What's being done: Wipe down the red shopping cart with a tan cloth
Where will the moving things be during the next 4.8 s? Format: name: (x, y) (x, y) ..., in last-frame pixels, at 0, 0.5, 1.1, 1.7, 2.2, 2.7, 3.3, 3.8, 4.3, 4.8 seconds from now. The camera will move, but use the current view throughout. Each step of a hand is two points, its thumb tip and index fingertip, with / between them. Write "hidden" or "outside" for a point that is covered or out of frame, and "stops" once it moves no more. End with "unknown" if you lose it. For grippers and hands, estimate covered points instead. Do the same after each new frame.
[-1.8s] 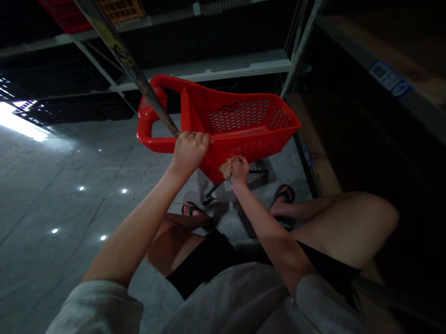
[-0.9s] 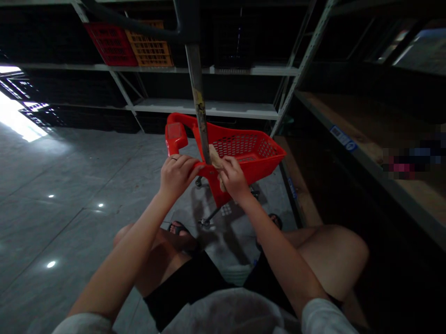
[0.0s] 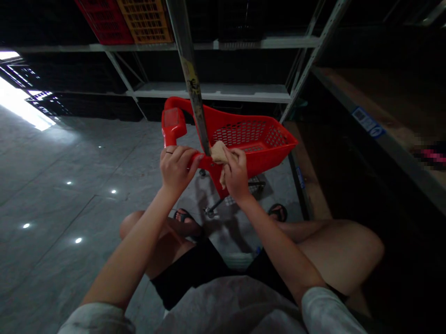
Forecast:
red shopping cart: (229, 144) (229, 145) (233, 147) (232, 144) (231, 139) (232, 140) (234, 140) (232, 139) (232, 163) (237, 152)
tan cloth: (220, 155) (223, 188) (224, 196) (238, 178) (230, 170) (244, 175) (237, 175) (233, 176) (223, 110) (230, 151)
left hand: (199, 156)/(198, 154) (209, 157)/(206, 154) (209, 156)/(207, 155) (211, 157)/(209, 155) (210, 158)/(209, 157) (219, 159)/(217, 156) (214, 157)/(212, 156) (214, 156)/(213, 155) (217, 158)/(216, 160) (228, 164)/(225, 162)
right hand: (227, 165)/(220, 148) (227, 187)/(224, 181) (227, 193)/(226, 192) (239, 179)/(239, 172) (235, 173)/(231, 170) (246, 175)/(246, 168) (237, 178)/(238, 171) (232, 177)/(237, 169) (233, 131)/(237, 80) (236, 142)/(235, 129)

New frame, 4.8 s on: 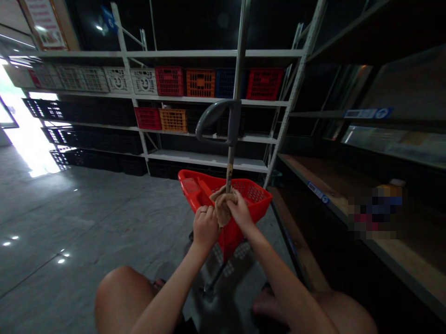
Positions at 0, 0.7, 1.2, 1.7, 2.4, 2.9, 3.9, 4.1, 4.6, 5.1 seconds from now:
red shopping cart: (226, 206) (226, 204) (223, 200) (231, 203) (230, 202) (229, 205) (234, 199) (234, 202) (231, 205) (233, 206)
tan cloth: (222, 204) (231, 202) (236, 200) (252, 210) (252, 200) (241, 201) (231, 201) (236, 200) (227, 197) (264, 208)
left hand: (220, 214)/(218, 213) (211, 206)/(217, 202) (211, 193)/(216, 195) (219, 194)/(224, 191) (217, 192)/(216, 189) (215, 198)/(213, 196) (221, 201)/(219, 205) (222, 205)/(222, 202) (205, 199)/(206, 208) (207, 202)/(208, 212)

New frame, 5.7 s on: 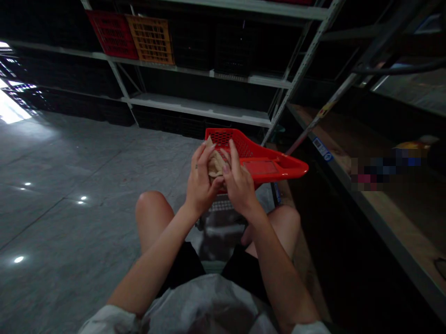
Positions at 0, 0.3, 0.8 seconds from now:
tan cloth: (217, 162) (218, 173) (228, 180)
left hand: (225, 176)/(217, 151) (212, 175)/(213, 165) (233, 198)/(236, 180)
right hand: (225, 166)/(225, 142) (236, 164)/(229, 146) (234, 182)/(228, 184)

